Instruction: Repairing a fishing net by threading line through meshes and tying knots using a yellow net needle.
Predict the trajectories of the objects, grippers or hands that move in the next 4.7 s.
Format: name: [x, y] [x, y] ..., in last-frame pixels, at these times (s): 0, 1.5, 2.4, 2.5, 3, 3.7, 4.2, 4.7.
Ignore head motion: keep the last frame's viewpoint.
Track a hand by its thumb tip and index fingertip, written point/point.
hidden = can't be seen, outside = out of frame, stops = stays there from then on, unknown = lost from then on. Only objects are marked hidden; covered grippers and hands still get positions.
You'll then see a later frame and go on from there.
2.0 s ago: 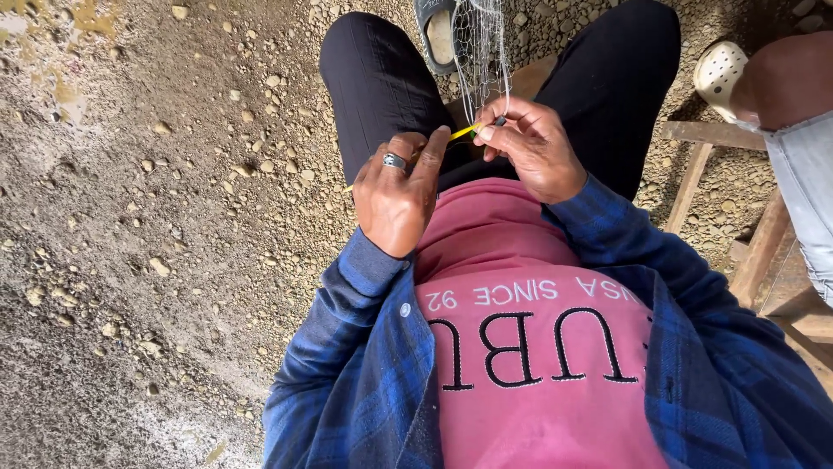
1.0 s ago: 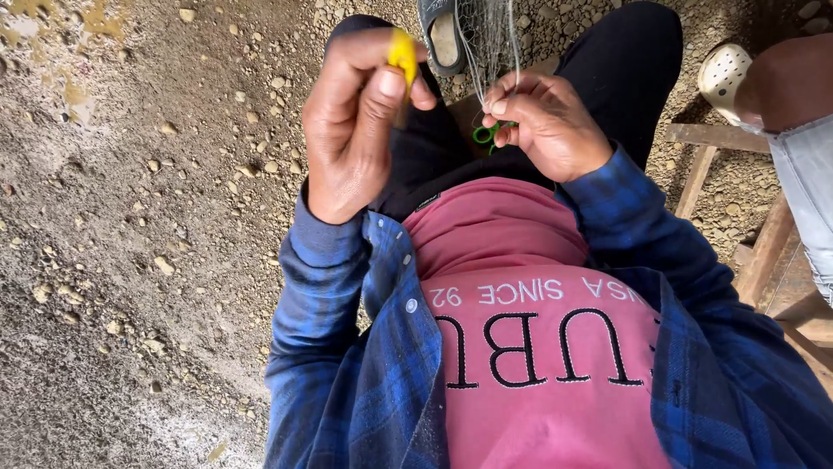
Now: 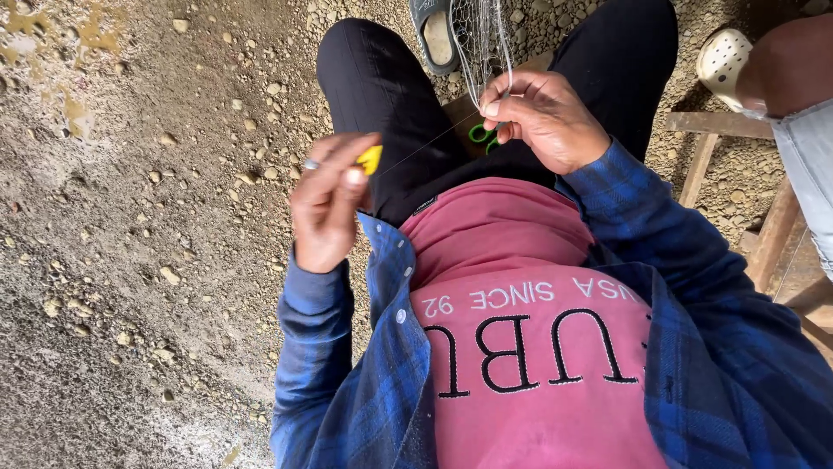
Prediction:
yellow net needle: [364, 164] [517, 234] [434, 136] [441, 133] [472, 127] [403, 155] [487, 189] [467, 119]
white mesh fishing net: [482, 50] [525, 56] [514, 46] [512, 45] [533, 39] [493, 35] [486, 41] [491, 34]
left hand: [357, 172]/[373, 143] [545, 252]/[580, 211] [440, 130]/[471, 117] [445, 132]/[477, 116] [490, 148]/[516, 124] [398, 166]/[417, 146] [475, 201]/[492, 173] [455, 137]/[461, 115]
right hand: [485, 109]/[486, 107] [506, 154]/[514, 141] [519, 125]/[513, 123] [517, 125]/[511, 124] [529, 127]/[523, 119] [501, 102]/[497, 103] [494, 115]/[492, 112] [491, 102]/[489, 92]

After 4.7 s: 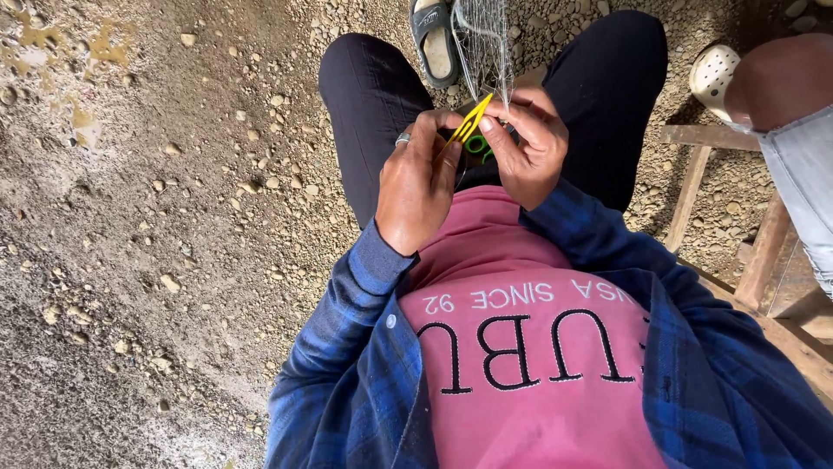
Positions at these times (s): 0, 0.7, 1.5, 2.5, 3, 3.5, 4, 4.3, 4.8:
yellow net needle: [462, 132] [462, 142] [582, 158] [733, 301] [713, 291] [708, 291] [486, 126] [476, 130] [539, 98]
white mesh fishing net: [484, 52] [486, 58] [511, 56] [536, 50] [510, 62] [514, 61] [520, 47] [517, 46] [518, 27]
left hand: [450, 148]/[456, 128] [454, 153]/[455, 136] [618, 189]/[625, 184] [699, 287]/[751, 287] [700, 291]/[730, 290] [694, 290]/[722, 285] [466, 136]/[494, 122] [474, 135]/[507, 119] [549, 112]/[551, 80]
right hand: [485, 116]/[483, 106] [488, 127]/[485, 120] [513, 115]/[503, 106] [550, 105]/[554, 104] [531, 136]/[524, 142] [521, 140]/[526, 142] [527, 118]/[527, 113] [519, 124]/[523, 116] [522, 107]/[525, 115]

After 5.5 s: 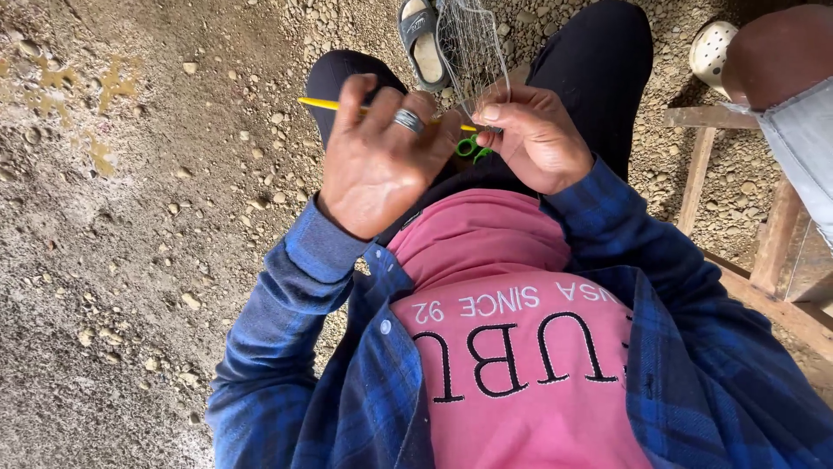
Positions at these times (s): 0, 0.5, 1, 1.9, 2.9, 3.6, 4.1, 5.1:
yellow net needle: [388, 115] [388, 347] [445, 222] [396, 109] [460, 135] [474, 245] [453, 207] [417, 141]
white mesh fishing net: [474, 57] [464, 58] [458, 68] [485, 61] [475, 58] [473, 56] [470, 64] [495, 45]
left hand: [439, 110]/[454, 112] [376, 328]/[395, 334] [471, 231]/[490, 202] [455, 112]/[468, 102] [499, 149]/[515, 141] [475, 250]/[490, 243] [467, 218]/[480, 180] [402, 149]/[426, 108]
right hand: [483, 113]/[489, 112] [482, 124]/[481, 125] [467, 147]/[471, 143] [510, 123]/[500, 126] [506, 131]/[494, 138] [504, 111]/[484, 119] [489, 125]/[482, 129] [519, 85]/[511, 77]

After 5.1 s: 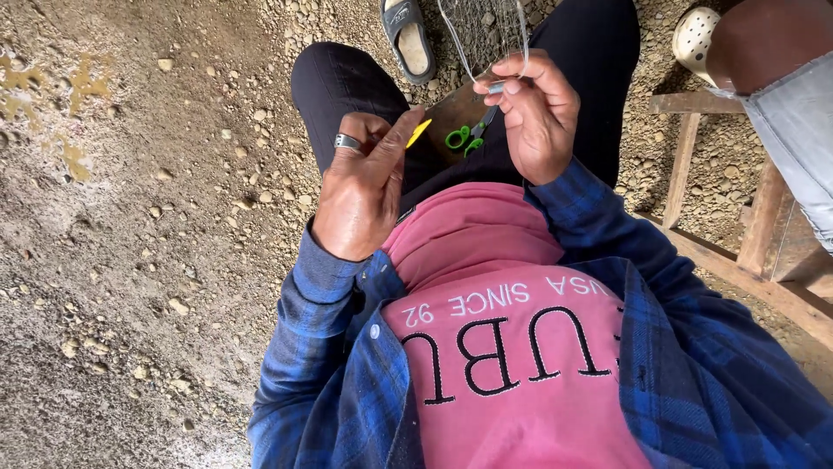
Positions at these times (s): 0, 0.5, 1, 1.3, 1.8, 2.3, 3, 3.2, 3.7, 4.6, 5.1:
yellow net needle: [409, 141] [426, 118] [463, 174] [432, 207] [456, 207] [638, 281] [667, 246] [655, 231] [473, 109] [620, 285] [618, 239]
white mesh fishing net: [484, 39] [474, 36] [473, 41] [486, 35] [495, 33] [480, 44] [480, 28] [481, 25] [495, 18] [511, 14] [511, 11]
left hand: [393, 149]/[417, 107] [402, 129]/[426, 94] [439, 173]/[468, 151] [413, 208]/[439, 187] [433, 212]/[463, 188] [649, 289]/[697, 298] [671, 241]/[727, 253] [656, 219]/[720, 237] [456, 109]/[487, 81] [588, 252]/[640, 266] [610, 227]/[642, 220]
right hand: [509, 80]/[501, 72] [496, 85]/[519, 32] [491, 88]/[500, 51] [496, 79]/[507, 65] [511, 72]/[519, 61] [502, 86]/[504, 80] [506, 75]/[507, 66] [505, 71]/[507, 58] [509, 75]/[519, 47] [530, 72]/[549, 9] [522, 66]/[548, 8]

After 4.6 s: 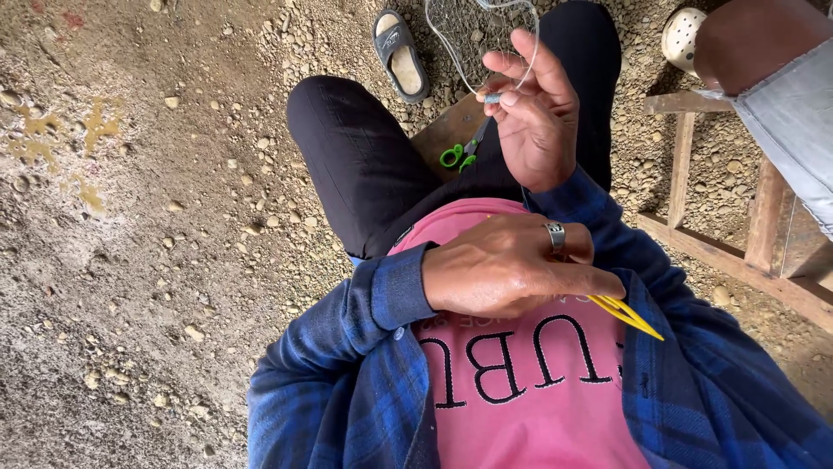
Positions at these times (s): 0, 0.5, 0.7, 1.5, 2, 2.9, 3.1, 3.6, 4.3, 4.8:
yellow net needle: [601, 301] [593, 258] [477, 124] [431, 149] [393, 128] [399, 117] [400, 108] [402, 109] [425, 124] [419, 124]
white mesh fishing net: [482, 44] [483, 41] [477, 39] [449, 55] [458, 54] [465, 51] [465, 50] [462, 54] [449, 53] [450, 53]
left hand: [569, 269]/[618, 283] [585, 246]/[614, 238] [449, 143]/[460, 139] [443, 121]/[443, 109] [443, 129]/[433, 101] [431, 114]/[429, 87] [431, 103]/[436, 86] [429, 108]/[442, 89] [445, 120]/[443, 131] [463, 127]/[437, 88]
right hand: [505, 96]/[517, 36] [498, 91]/[517, 35] [494, 91]/[523, 38] [466, 100]/[466, 99] [491, 104]/[484, 96] [489, 104]/[480, 88] [491, 106]/[481, 85] [485, 112]/[476, 91] [469, 120]/[460, 93] [472, 110]/[462, 104]

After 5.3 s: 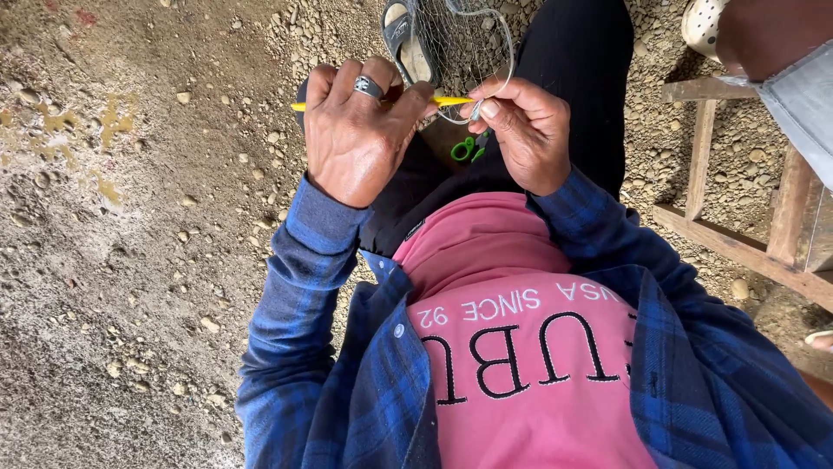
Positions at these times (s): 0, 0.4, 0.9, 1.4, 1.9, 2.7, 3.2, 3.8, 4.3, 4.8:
yellow net needle: [388, 104] [388, 90] [393, 100] [439, 131] [611, 267] [642, 261] [648, 253] [384, 164] [401, 156] [446, 159]
white mesh fishing net: [462, 52] [463, 56] [461, 58] [454, 55] [472, 63] [465, 64] [461, 65] [446, 73] [446, 72] [427, 77]
left hand: [441, 98]/[426, 89] [444, 86]/[432, 88] [456, 97]/[439, 99] [484, 142]/[490, 143] [637, 275]/[651, 272] [618, 257]/[671, 246] [623, 235]/[676, 245] [405, 157]/[413, 139] [412, 164]/[437, 140] [469, 169]/[472, 156]
right hand: [487, 104]/[474, 94] [483, 112]/[471, 104] [481, 116]/[470, 109] [472, 135]/[468, 132] [486, 108]/[483, 94] [483, 116]/[482, 110] [486, 112]/[483, 108] [470, 127]/[474, 122] [469, 139]/[473, 130] [468, 150]/[455, 140]

